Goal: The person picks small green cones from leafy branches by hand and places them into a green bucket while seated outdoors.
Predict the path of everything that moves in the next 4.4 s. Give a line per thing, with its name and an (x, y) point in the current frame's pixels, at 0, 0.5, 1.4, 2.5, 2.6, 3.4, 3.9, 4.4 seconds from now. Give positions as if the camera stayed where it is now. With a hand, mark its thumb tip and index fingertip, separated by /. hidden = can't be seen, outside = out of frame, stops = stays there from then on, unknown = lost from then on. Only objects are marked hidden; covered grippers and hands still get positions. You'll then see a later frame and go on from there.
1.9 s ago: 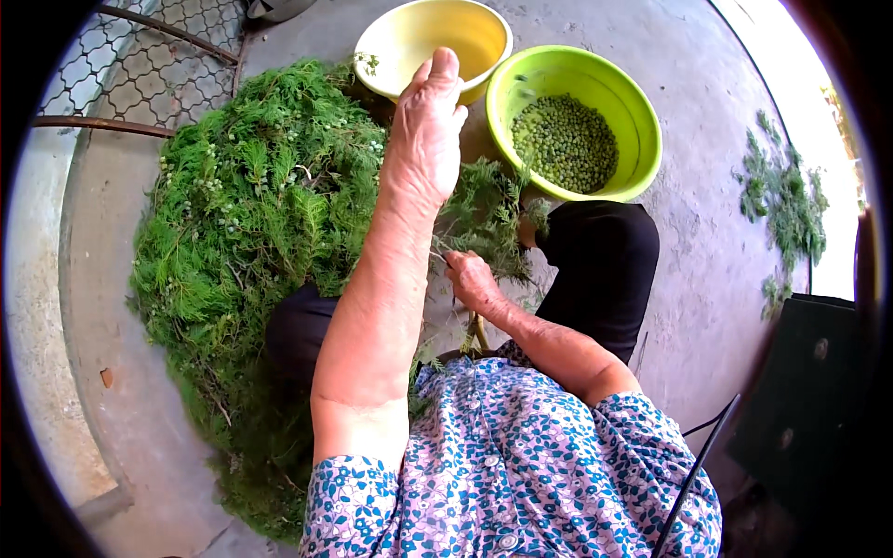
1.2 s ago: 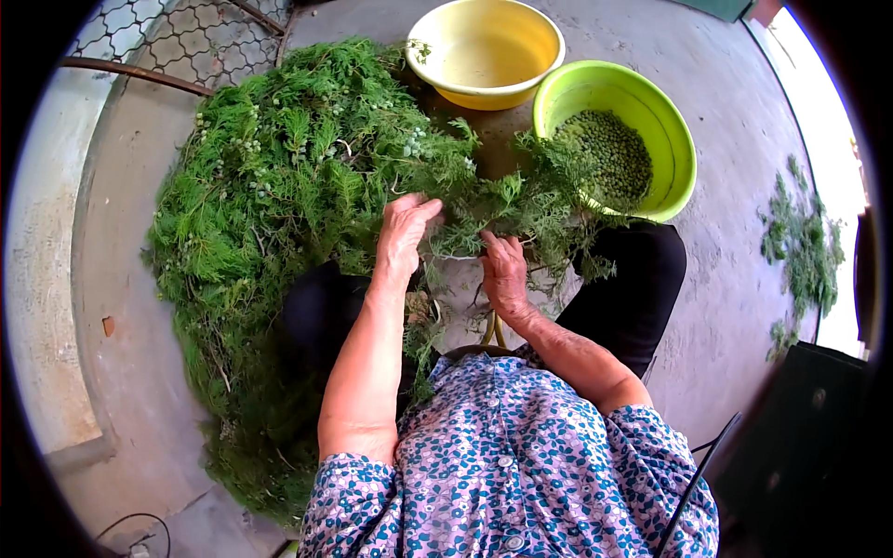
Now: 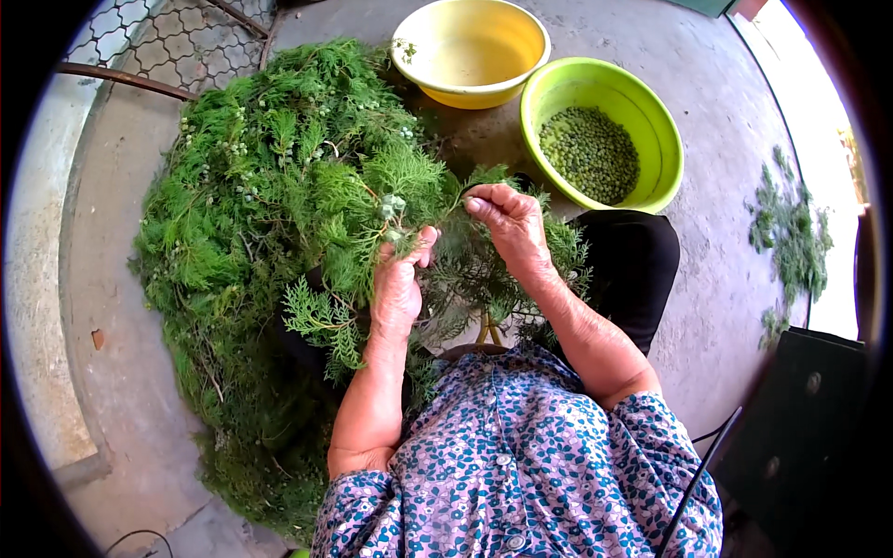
forked leafy cypress branch: (433, 244) (427, 256) (425, 270) (426, 275) (426, 275) (433, 280) (430, 279) (436, 271)
small pale green cones: (392, 211) (352, 219) (411, 234) (437, 214) (442, 210) (482, 188) (485, 189) (489, 191)
left hand: (427, 229)/(431, 235) (394, 233)/(406, 237) (428, 240)/(436, 239) (436, 229)/(440, 223) (435, 232)/(438, 225) (454, 226)/(460, 231) (452, 230)/(449, 225) (444, 229)/(446, 233)
right hand: (468, 206)/(469, 197) (557, 151)/(548, 142) (435, 221)/(436, 205) (451, 212)/(455, 200) (459, 203)/(459, 200) (503, 162)/(485, 175) (450, 233)/(446, 204) (494, 170)/(483, 180)

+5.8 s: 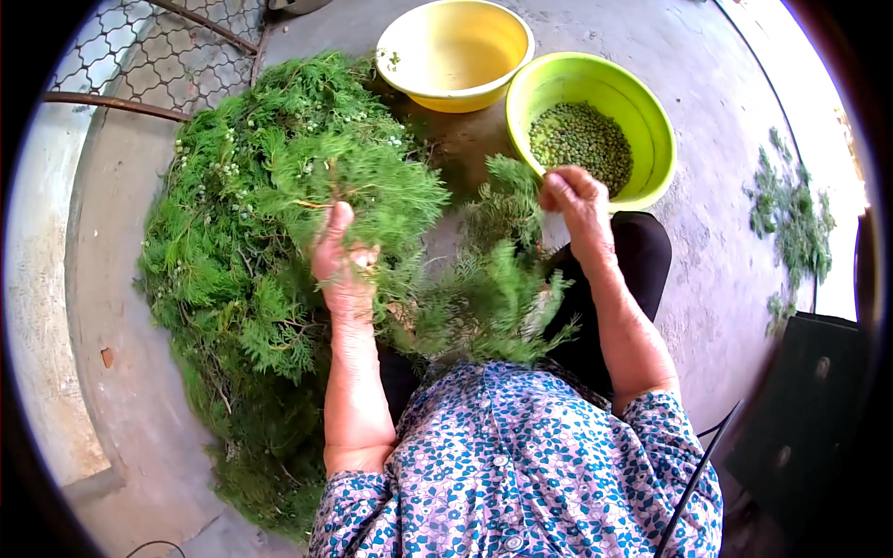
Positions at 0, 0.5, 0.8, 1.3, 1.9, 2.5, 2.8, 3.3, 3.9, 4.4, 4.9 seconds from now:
forked leafy cypress branch: (433, 258) (435, 262) (422, 243) (459, 242) (473, 255) (478, 223) (482, 168) (485, 212) (449, 217) (443, 232) (481, 231)
left hand: (342, 206)/(345, 198) (312, 223)/(320, 233) (367, 210)/(349, 231) (440, 207)/(425, 191) (402, 178)/(412, 191) (413, 159)/(413, 147) (389, 251)/(392, 244) (417, 178)/(436, 181) (403, 230)/(408, 229) (396, 247)/(402, 244) (523, 302)/(512, 246)
right hand: (544, 181)/(539, 180) (497, 231)/(492, 215) (486, 225)/(484, 215) (469, 241)/(473, 239) (469, 267)/(473, 263) (493, 193)/(490, 202) (516, 153)/(509, 155) (514, 224)/(507, 223) (528, 239)/(521, 244) (501, 249)/(497, 248) (512, 259)/(511, 244)

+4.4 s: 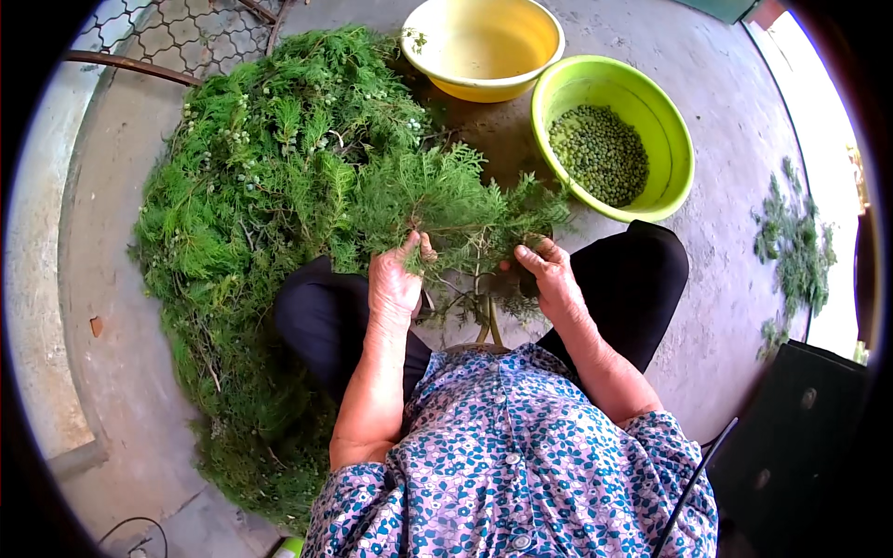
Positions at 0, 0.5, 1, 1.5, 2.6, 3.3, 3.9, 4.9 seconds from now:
forked leafy cypress branch: (460, 223) (501, 225) (522, 228) (532, 199) (539, 212) (521, 209) (437, 180) (479, 157)
left hand: (411, 234)/(416, 231) (537, 302)/(533, 245) (495, 307)/(501, 296) (483, 212)/(470, 206) (453, 239)/(459, 237) (495, 234)/(501, 229) (444, 215)/(447, 205) (489, 169)/(488, 149)
right hand: (518, 247)/(514, 244) (529, 258)/(528, 242) (579, 212)/(564, 213) (585, 229)/(561, 230) (598, 200)/(580, 199) (590, 228)/(587, 228) (572, 234)/(558, 224) (467, 240)/(472, 215)

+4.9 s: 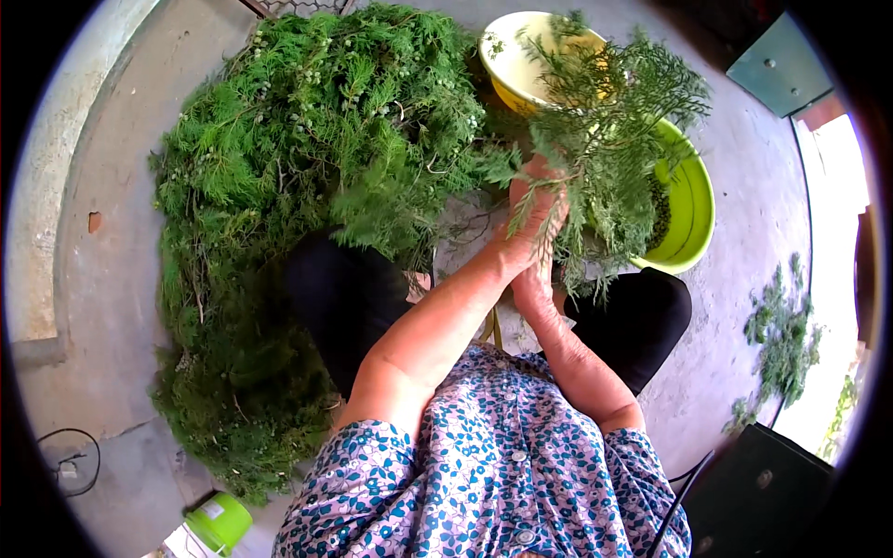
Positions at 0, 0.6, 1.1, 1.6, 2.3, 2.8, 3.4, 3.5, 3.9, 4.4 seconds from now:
forked leafy cypress branch: (544, 167) (562, 180) (587, 146) (538, 135) (503, 123) (519, 118) (475, 125) (467, 133) (455, 148) (471, 136)
left hand: (554, 180)/(553, 164) (608, 200)/(608, 166) (533, 290)/(543, 281) (476, 245)/(481, 246) (481, 228)/(494, 213) (470, 239)/(481, 233) (438, 138)/(442, 122) (444, 135)/(450, 125) (449, 112)/(454, 119) (504, 120)/(504, 128)
right hand: (509, 240)/(519, 218) (531, 228)/(535, 217) (589, 208)/(575, 212) (599, 189)/(582, 195) (591, 180)/(576, 186) (611, 182)/(596, 189) (556, 185)/(535, 202) (553, 187)/(533, 206) (586, 189)/(569, 196) (559, 209)/(558, 213)

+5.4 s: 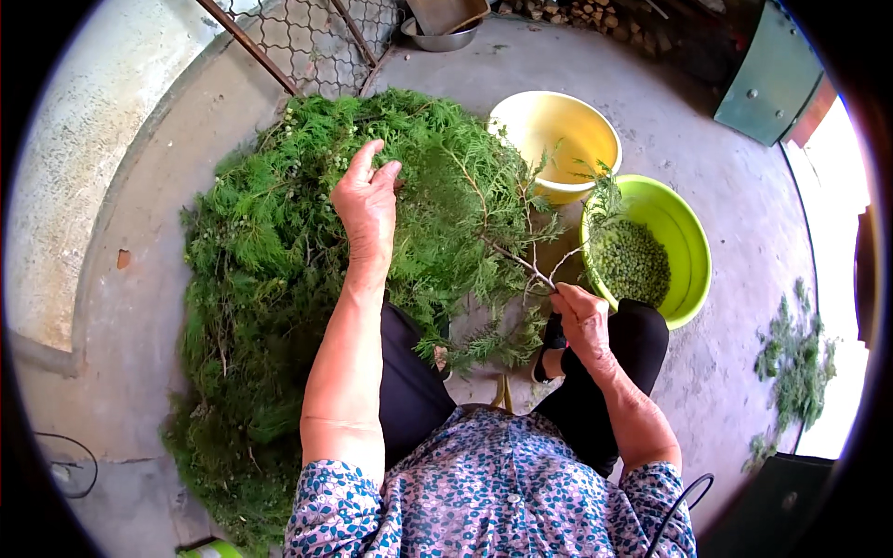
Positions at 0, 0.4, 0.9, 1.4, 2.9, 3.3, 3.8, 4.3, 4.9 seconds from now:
forked leafy cypress branch: (474, 230) (474, 240) (489, 243) (532, 222) (536, 244) (540, 279) (831, 376) (831, 376) hidden
left hand: (398, 166)/(385, 143) (373, 165)/(380, 167) (344, 164)/(346, 164) (342, 237)/(352, 239) (385, 232)/(392, 236) (381, 231)/(386, 233) (406, 230)/(410, 222) (546, 306)/(572, 286) (420, 297)/(421, 280)
right hand: (555, 300)/(557, 289) (550, 304)/(553, 296) (565, 295)/(563, 291) (598, 264)/(592, 276) (603, 279)/(607, 294) (572, 289)/(571, 301) (816, 309)/(808, 307) (575, 275)/(546, 287) (659, 247)/(642, 244)

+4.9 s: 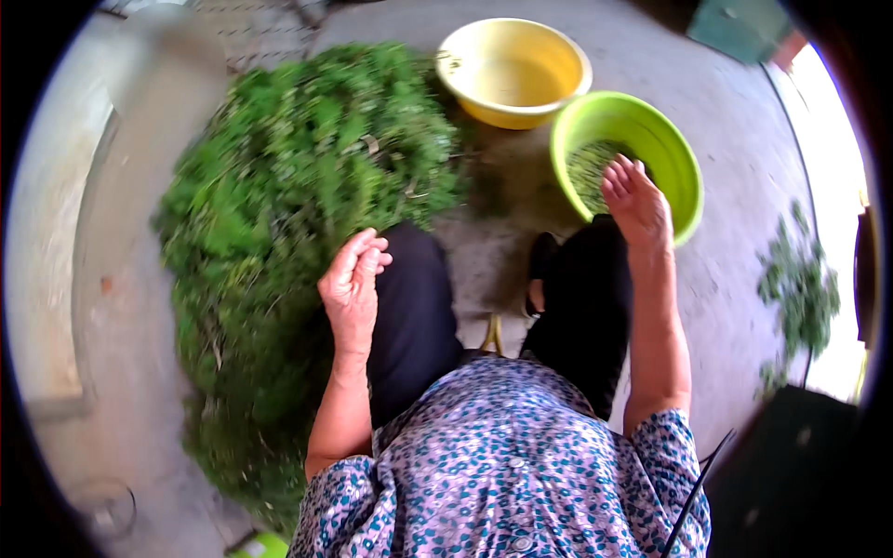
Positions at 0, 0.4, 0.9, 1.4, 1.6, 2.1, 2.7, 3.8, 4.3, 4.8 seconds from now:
slender cypress branch with cones: hidden (340, 225) (328, 197) (282, 198) (264, 181) (410, 118) (457, 162) (437, 160) (446, 134) (435, 127)
left hand: (372, 253)/(371, 235) (355, 313)/(354, 306) (360, 253)/(338, 248) (319, 243)/(330, 247) (311, 219)/(329, 218) (436, 211)/(447, 218) (333, 150)/(337, 144) (430, 127)/(435, 124) (460, 126)/(460, 113) (447, 119)/(455, 118)
right hand: (636, 160)/(616, 158) (561, 151)/(546, 150) (496, 166)/(483, 166) (489, 169)/(480, 169) (456, 186)/(450, 186) (429, 196)/(423, 180) (472, 237)/(475, 232) (482, 176)/(492, 147) (452, 118)/(465, 119) (452, 114)/(458, 124)

